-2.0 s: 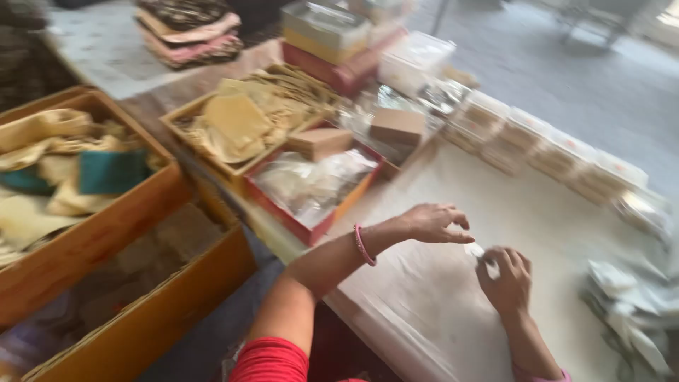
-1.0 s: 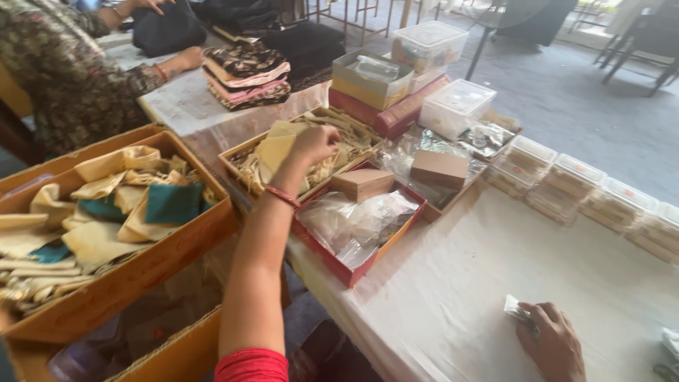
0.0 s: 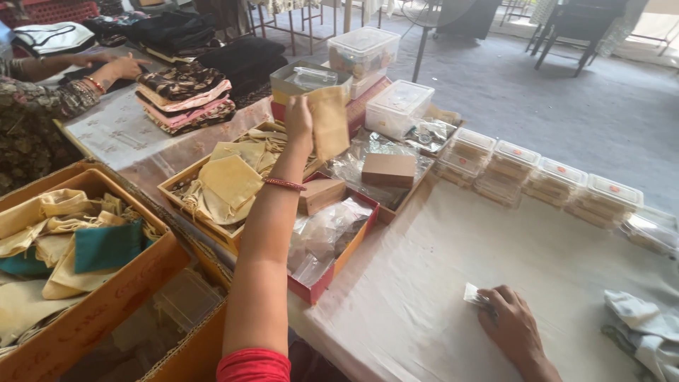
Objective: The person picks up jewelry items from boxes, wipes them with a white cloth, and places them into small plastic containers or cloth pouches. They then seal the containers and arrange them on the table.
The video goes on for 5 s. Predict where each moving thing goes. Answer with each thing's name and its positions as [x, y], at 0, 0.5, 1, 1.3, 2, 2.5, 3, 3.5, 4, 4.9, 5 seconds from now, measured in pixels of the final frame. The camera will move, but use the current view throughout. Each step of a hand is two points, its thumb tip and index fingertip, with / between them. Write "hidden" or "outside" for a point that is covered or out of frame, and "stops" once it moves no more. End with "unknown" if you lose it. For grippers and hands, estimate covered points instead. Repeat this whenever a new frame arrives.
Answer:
small clear plastic packet: [476, 296] [477, 297] [476, 299] [478, 296] [478, 298] [478, 299] [531, 282] [474, 289] [482, 288] hidden hidden
larger beige cloth pouch: [329, 122] [339, 138] [312, 145] [322, 143] [308, 148] stops
small beige drawstring pouch: hidden hidden hidden hidden hidden [347, 103] [471, 260] [471, 260] [471, 260] [486, 261] [483, 265]
left hand: [302, 96]/[309, 93] [329, 101]/[326, 104] [323, 155]/[319, 146] [319, 149]/[313, 145] [278, 140]/[270, 137] [334, 87]/[348, 77] [472, 240]/[482, 235] [468, 282]/[465, 275] [478, 285]/[479, 281] [479, 300]/[488, 302] [470, 288]/[477, 282]
right hand: [483, 312]/[481, 293] [484, 313]/[482, 294] [484, 316]/[481, 296] [484, 312]/[483, 293] [482, 313]/[484, 295] [485, 316]/[485, 298] [524, 288]/[527, 285] [487, 301]/[484, 290] [492, 300]/[490, 290] [492, 302]/[500, 281] [488, 300]/[498, 279]

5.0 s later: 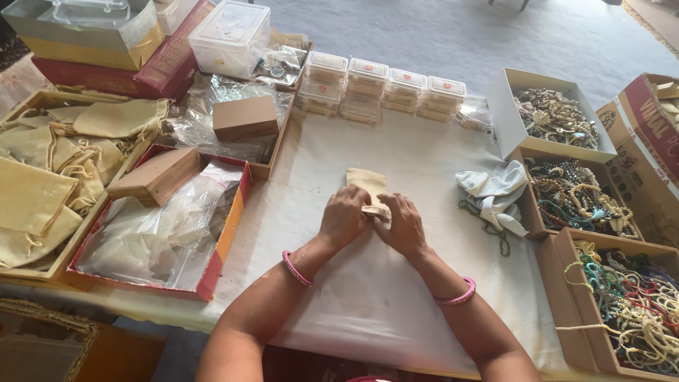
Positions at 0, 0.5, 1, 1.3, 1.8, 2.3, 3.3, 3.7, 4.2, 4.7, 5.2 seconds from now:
small beige drawstring pouch: [367, 189] [354, 189] [357, 197] [360, 197] [369, 191] [372, 185] [367, 206] [370, 209] [385, 197] [371, 189] [372, 204]
left hand: [362, 211]/[366, 203] [359, 210]/[357, 197] [337, 216]/[344, 191] [338, 211]/[341, 199] [347, 203]/[344, 197] [361, 214]/[364, 207] [351, 200]/[357, 190] [359, 205]/[356, 196] [227, 241]/[214, 232] outside outside
right hand: [379, 215]/[381, 194] [362, 210]/[365, 194] [381, 224]/[389, 204] [396, 211]/[393, 206] [383, 209]/[382, 200] [379, 211]/[375, 207] [371, 205]/[372, 186] [372, 215]/[379, 199] [396, 186]/[402, 176] [381, 176]/[387, 165] [385, 192]/[390, 180]

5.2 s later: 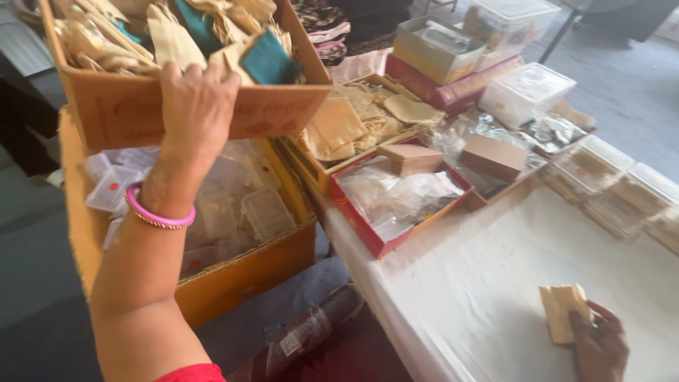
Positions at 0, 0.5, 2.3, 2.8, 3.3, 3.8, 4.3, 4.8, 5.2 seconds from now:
small beige drawstring pouch: [565, 312] [554, 308] hidden hidden [556, 301] [548, 288] [559, 294] [561, 285] [548, 297]
Coca-Cola carton of cloth pouches: [191, 64] [358, 73] [356, 86] stops
large orange carton of plastic containers: [196, 218] [196, 218] [165, 184] [188, 213] [336, 209] stops
small clear hinged plastic container: hidden hidden hidden hidden hidden [211, 233] [428, 160] [558, 280] [572, 294]
left hand: [223, 95]/[228, 83] [368, 82]/[377, 70] [257, 238]/[232, 244] [291, 310]/[279, 299] [227, 235]/[188, 191] [202, 218]/[190, 210] [397, 139]/[411, 134] [541, 252]/[549, 248] [552, 282]/[549, 277]
right hand: [577, 315]/[592, 309] [565, 311]/[575, 300] unknown

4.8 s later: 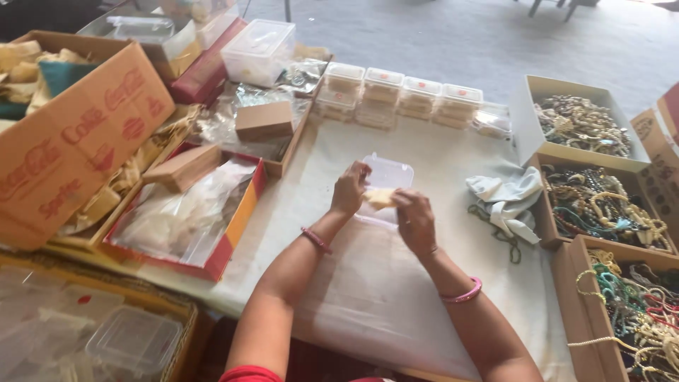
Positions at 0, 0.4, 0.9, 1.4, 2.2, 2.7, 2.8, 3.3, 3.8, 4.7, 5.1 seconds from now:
small beige drawstring pouch: [380, 198] [378, 213] [393, 216] [391, 219] hidden hidden hidden hidden hidden [398, 220] [394, 221]
small clear hinged plastic container: [384, 189] [391, 198] [395, 199] [394, 206] [393, 219] stops
left hand: [363, 175]/[366, 169] [377, 198]/[373, 195] [383, 232]/[377, 221] [390, 220]/[379, 192] [380, 236]/[384, 212] [385, 238]/[399, 215] [385, 237]/[399, 214] [383, 238]/[401, 218] [386, 256]/[397, 207] [385, 226]/[392, 202] [382, 230]/[391, 202]
right hand: [405, 200]/[402, 191] [391, 224]/[384, 211] [387, 240]/[390, 226] [417, 212]/[446, 181] [399, 242]/[402, 218] [409, 234]/[414, 216] [405, 234]/[414, 218] [414, 240]/[413, 221] [393, 256]/[404, 208] [407, 235]/[413, 207] [408, 239]/[411, 208]

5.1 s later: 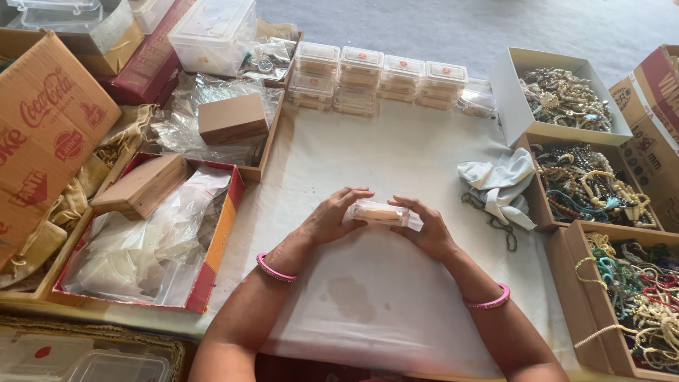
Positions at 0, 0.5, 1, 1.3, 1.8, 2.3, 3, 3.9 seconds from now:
small clear hinged plastic container: [381, 213] [379, 212] [381, 211] [379, 208] [380, 190] [356, 93] [350, 92] [345, 95]
left hand: [366, 223]/[373, 193] [368, 225]/[376, 190] [371, 222]/[373, 199] [371, 219]/[372, 195] stops
right hand: [393, 230]/[394, 196] [396, 232]/[399, 211] [395, 225]/[397, 206] [396, 219]/[396, 202] [393, 207]/[392, 190] [372, 102]/[372, 85] [358, 101]/[354, 80] [342, 115]/[344, 82]

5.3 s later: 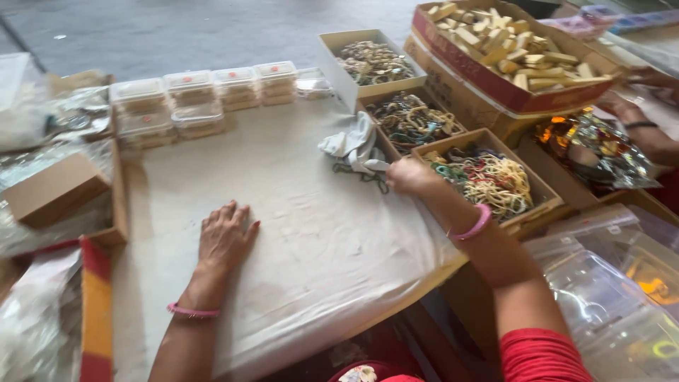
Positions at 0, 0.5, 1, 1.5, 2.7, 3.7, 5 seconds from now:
green bead necklace: [366, 176] [276, 233] [293, 212] [308, 209] [299, 194] [270, 200] [268, 199]
white wiping cloth: [353, 143] [353, 143] [353, 149] [230, 218] [250, 205] [312, 171] [299, 169]
left hand: [257, 223]/[245, 205] [249, 208]/[240, 218] [258, 221]/[247, 220] [219, 219]/[218, 217] [235, 214]/[242, 213] [234, 216]/[226, 215] [246, 214]/[239, 213]
right hand: [388, 183]/[393, 181] [268, 207]/[265, 196] [316, 167]/[323, 141] [266, 229]/[244, 222] [268, 224]/[249, 207] [312, 180]/[312, 179] [304, 183]/[301, 179]

